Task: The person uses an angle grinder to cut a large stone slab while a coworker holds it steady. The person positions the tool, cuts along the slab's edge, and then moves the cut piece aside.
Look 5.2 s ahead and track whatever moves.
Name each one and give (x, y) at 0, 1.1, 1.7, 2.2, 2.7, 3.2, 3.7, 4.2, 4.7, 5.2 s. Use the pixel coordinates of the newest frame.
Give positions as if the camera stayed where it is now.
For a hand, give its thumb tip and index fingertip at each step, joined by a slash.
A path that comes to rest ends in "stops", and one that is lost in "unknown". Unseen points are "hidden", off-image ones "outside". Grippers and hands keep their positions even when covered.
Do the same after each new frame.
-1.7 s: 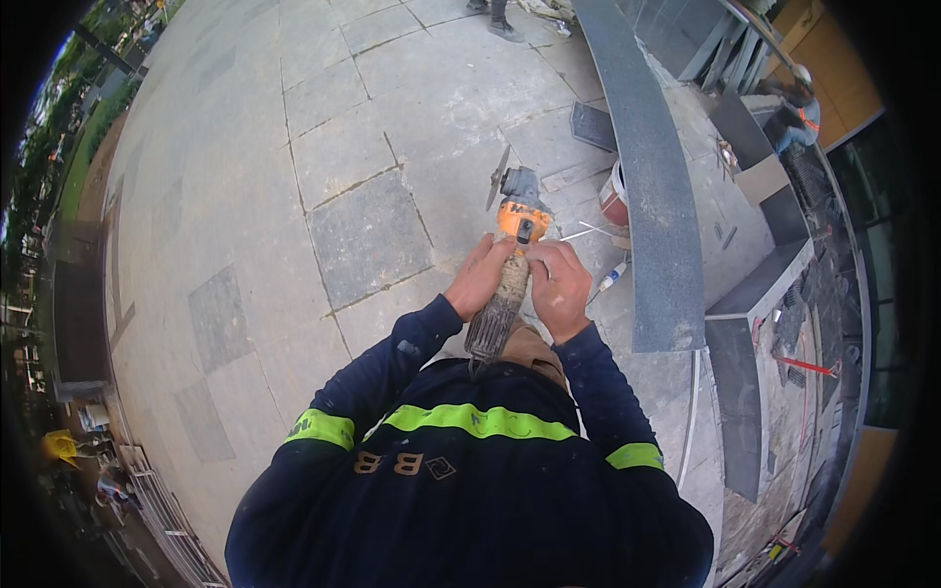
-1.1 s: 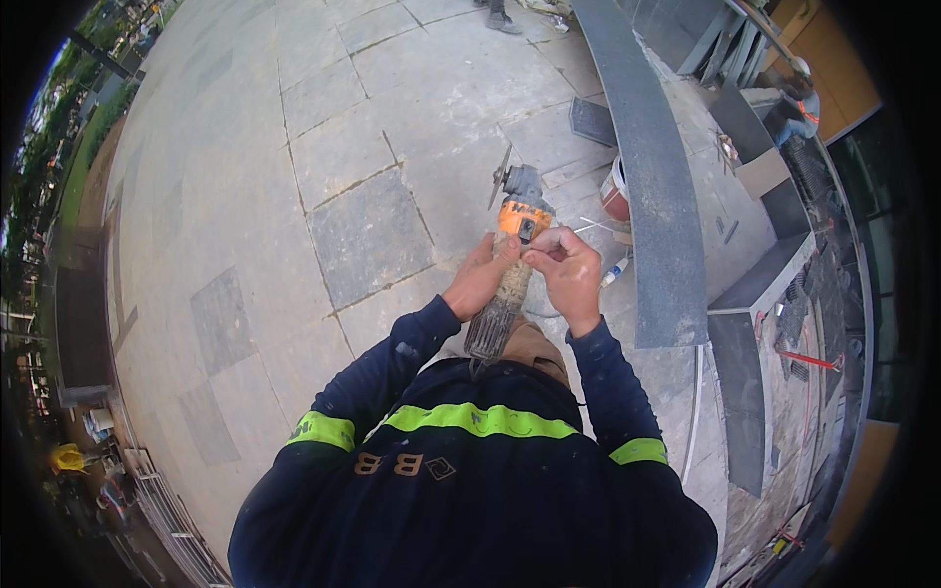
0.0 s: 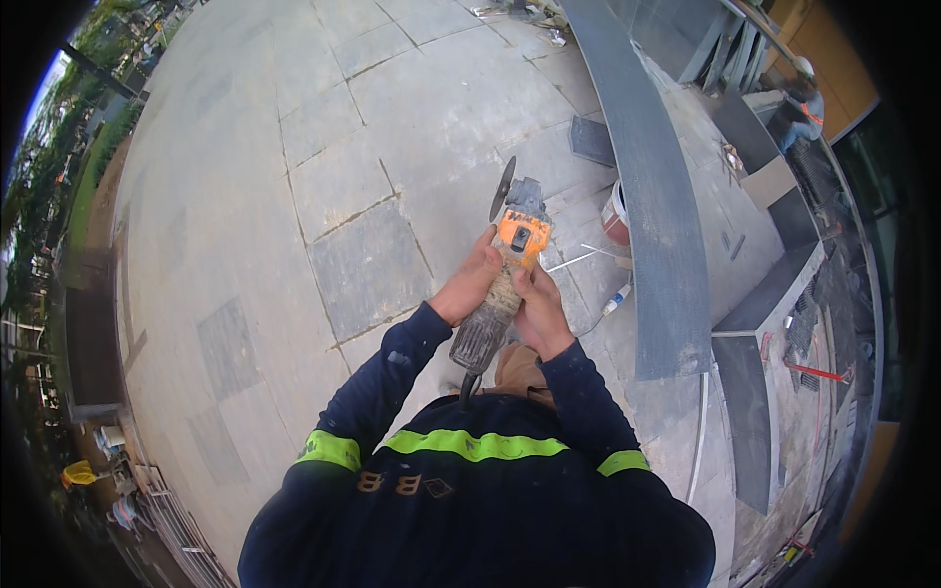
orange angle grinder: (509, 270) (551, 92) (539, 50) (513, 16) (494, 15) (342, 110) (248, 232) (377, 475) outside outside
left hand: (496, 246)/(500, 228) (310, 140)/(309, 136) (354, 84)/(351, 89) (334, 101)/(327, 112) (450, 14)/(456, 16) (481, 93)/(496, 101) (485, 107)/(484, 103) (620, 259)/(620, 257) (555, 304)/(559, 297) (654, 443)/(649, 434)
right hand: (522, 267)/(503, 248) (563, 78)/(557, 77) (546, 41)/(551, 43) (518, 9)/(527, 15) (501, 7)/(514, 15) (326, 104)/(350, 121) (224, 226)/(239, 256) (356, 491)/(380, 505) outside outside

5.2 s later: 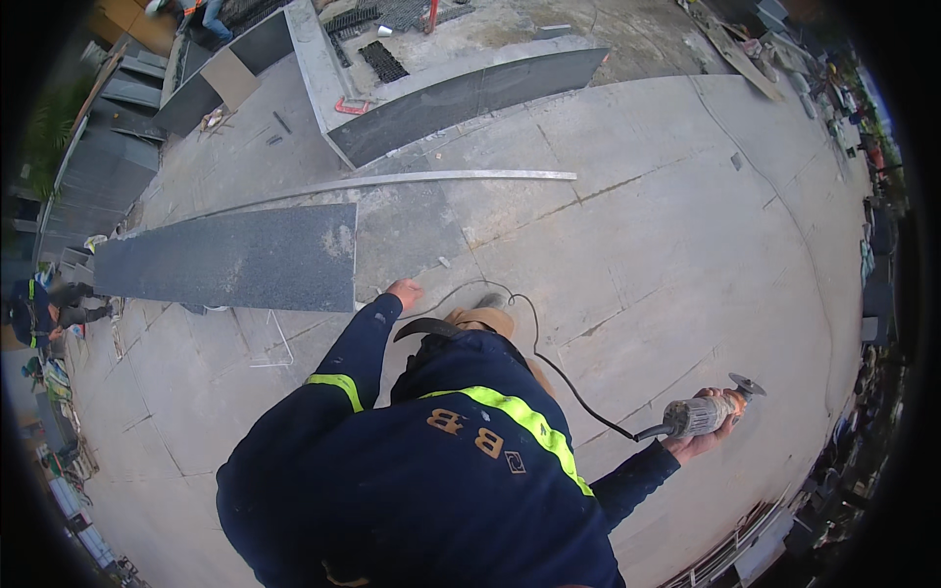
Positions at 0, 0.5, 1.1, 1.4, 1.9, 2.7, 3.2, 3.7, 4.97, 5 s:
orange angle grinder: (712, 412) (758, 220) (761, 159) (728, 143) (710, 131) (718, 132) (720, 123) (720, 93) (498, 224) (481, 246)
grey extension cord with blue-white connector: (285, 302) (285, 302) (285, 302) (285, 302) (285, 302) (529, 157) (586, 187) (616, 361) (482, 234) (482, 234)
left hand: (422, 293)/(417, 292) (517, 171)/(503, 175) (547, 134)/(536, 141) (583, 92)/(573, 94) (566, 112)/(555, 107) (580, 117)/(562, 111) (628, 122)/(623, 129) (668, 302)/(659, 312) (598, 446)/(596, 445) (590, 444)/(589, 443)
right hand: (731, 414)/(727, 394) (775, 218)/(762, 209) (769, 152)/(758, 152) (734, 137)/(725, 140) (715, 125)/(704, 131) (721, 124)/(709, 131) (724, 117)/(712, 120) (724, 84)/(712, 83) (480, 211)/(456, 226) (467, 229)/(447, 242)

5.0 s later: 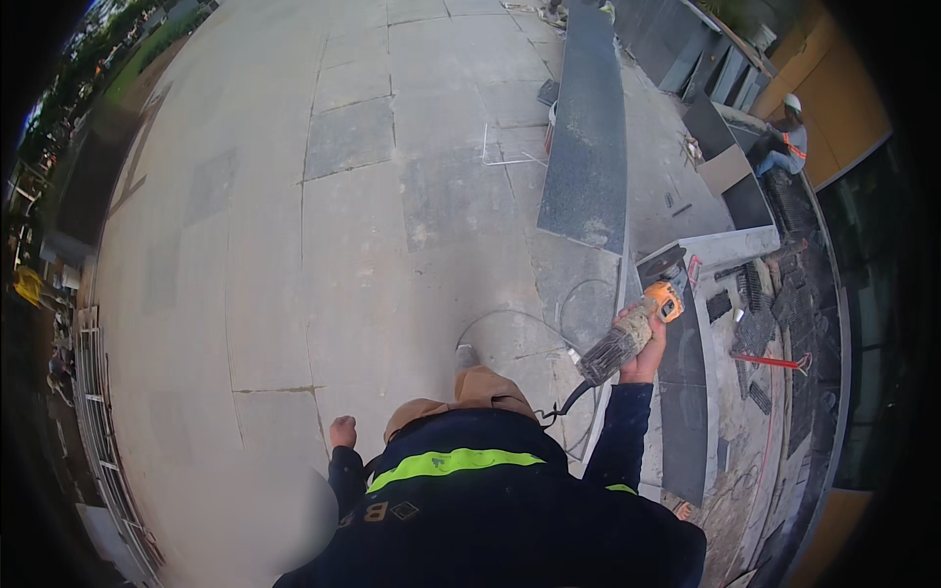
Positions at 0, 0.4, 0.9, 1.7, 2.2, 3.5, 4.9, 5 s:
orange angle grinder: (635, 326) (549, 201) (476, 75) outside outside outside outside outside
grey extension cord with blue-white connector: (576, 357) (576, 357) (576, 357) (576, 357) (576, 357) (496, 215) (541, 108) (532, 90)
left hand: (351, 417)/(349, 417) (333, 392)/(329, 392) (308, 123)/(311, 129) (319, 116)/(318, 117) outside outside outside outside
right hand: (655, 314)/(640, 301) (563, 184)/(552, 183) (489, 63)/(482, 67) outside outside (424, 89)/(426, 99) (435, 7)/(432, 9) outside

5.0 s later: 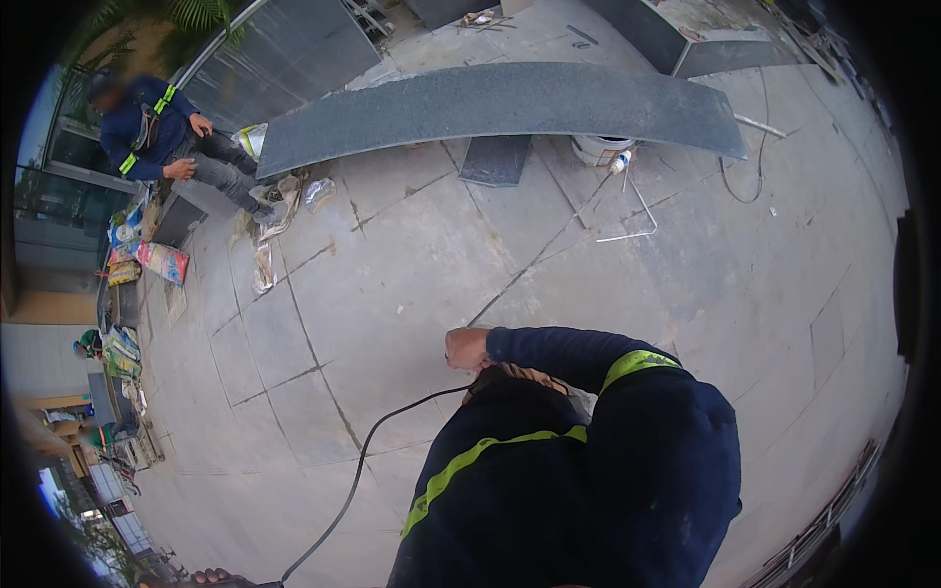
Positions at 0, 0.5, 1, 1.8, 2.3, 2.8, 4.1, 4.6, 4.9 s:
orange angle grinder: (184, 584) (148, 526) (151, 442) (210, 195) (246, 142) (260, 135) (276, 134) stops
grey extension cord with blue-white connector: (620, 162) (524, 262) (485, 307) stops
left hand: outside/(191, 581) (159, 527)/(154, 508) (168, 455)/(167, 432) (207, 220)/(225, 212) (229, 177)/(242, 179) (256, 115)/(271, 121) (278, 111)/(285, 118) stops
right hand: (458, 366)/(467, 367) (287, 508)/(295, 512) (438, 284)/(444, 285) (202, 209)/(213, 212) (228, 159)/(243, 151) (250, 159)/(259, 145) (257, 152)/(284, 144) stops

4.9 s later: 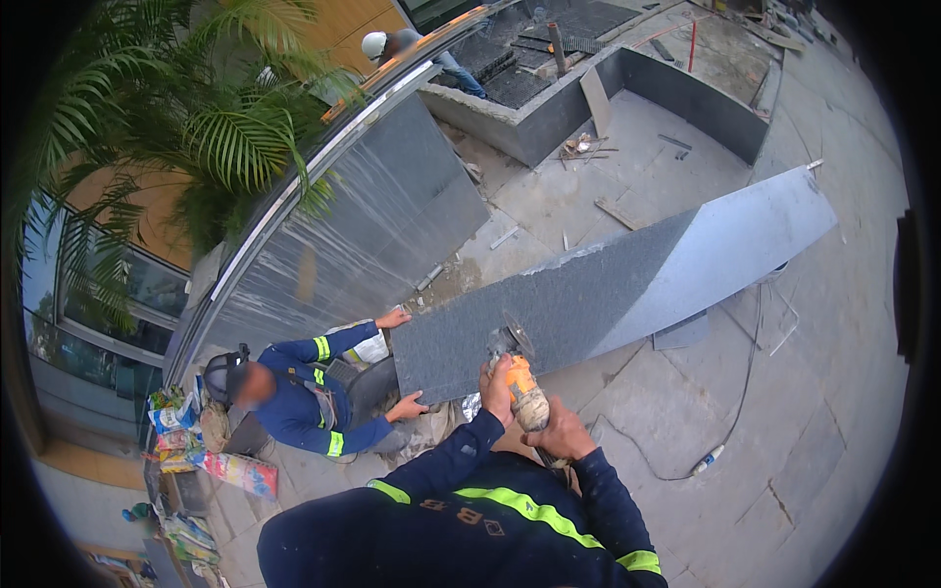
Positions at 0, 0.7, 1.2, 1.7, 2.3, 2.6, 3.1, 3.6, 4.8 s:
orange angle grinder: (525, 394) (515, 387) (504, 343) (513, 305) (516, 286) (523, 291) (522, 288) stops
left hand: (503, 354)/(514, 359) (488, 352)/(503, 357) (495, 312)/(494, 321) (507, 274)/(506, 283) (510, 260)/(509, 265) (512, 266)/(517, 272) (512, 264)/(516, 268) (514, 261)/(513, 265) (494, 245)/(503, 251)
right hand: (522, 439)/(548, 407) (515, 429)/(536, 395) (497, 378)/(521, 356) (503, 335)/(525, 316) (511, 313)/(528, 293) (518, 317)/(534, 297) (519, 314)/(534, 294) stops

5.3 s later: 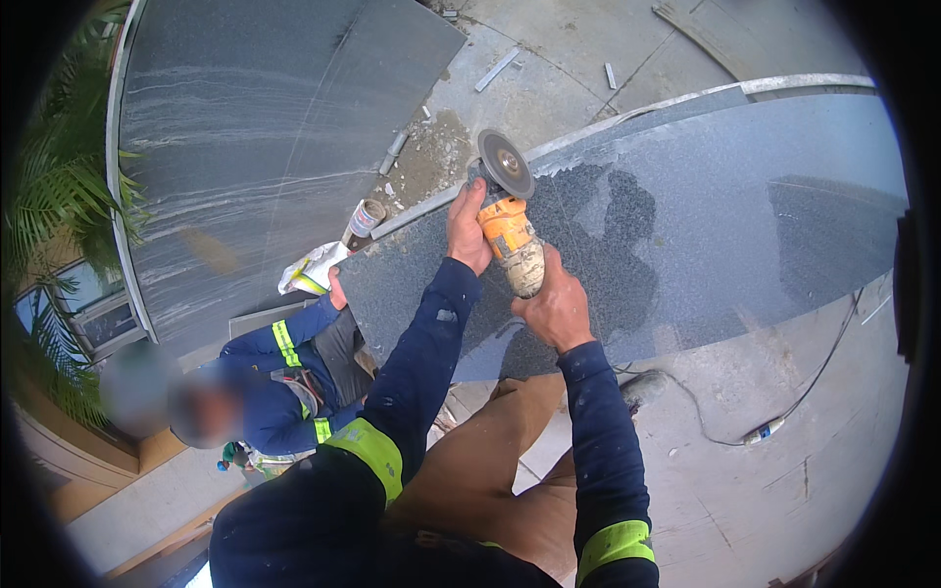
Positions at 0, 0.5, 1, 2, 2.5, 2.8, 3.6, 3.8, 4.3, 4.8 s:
orange angle grinder: (513, 241) (527, 226) (533, 217) (532, 215) (534, 217) (535, 215) (537, 210) (537, 221) (537, 215) (536, 204)
left hand: (478, 176)/(492, 171) (513, 174)/(506, 166) (522, 164)/(504, 161) (524, 164)/(506, 158) (527, 162)/(507, 159) (529, 160)/(511, 156) (533, 156)/(519, 154) (533, 165)/(514, 161) (535, 160)/(519, 159) (536, 149)/(534, 158)
right hand: (519, 301)/(542, 247) (521, 280)/(550, 240) (524, 273)/(553, 245) (524, 271)/(552, 245) (523, 270)/(553, 246) (523, 269)/(554, 245) (521, 261)/(550, 239) (523, 273)/(552, 248) (521, 266)/(549, 245) (521, 253)/(547, 235)

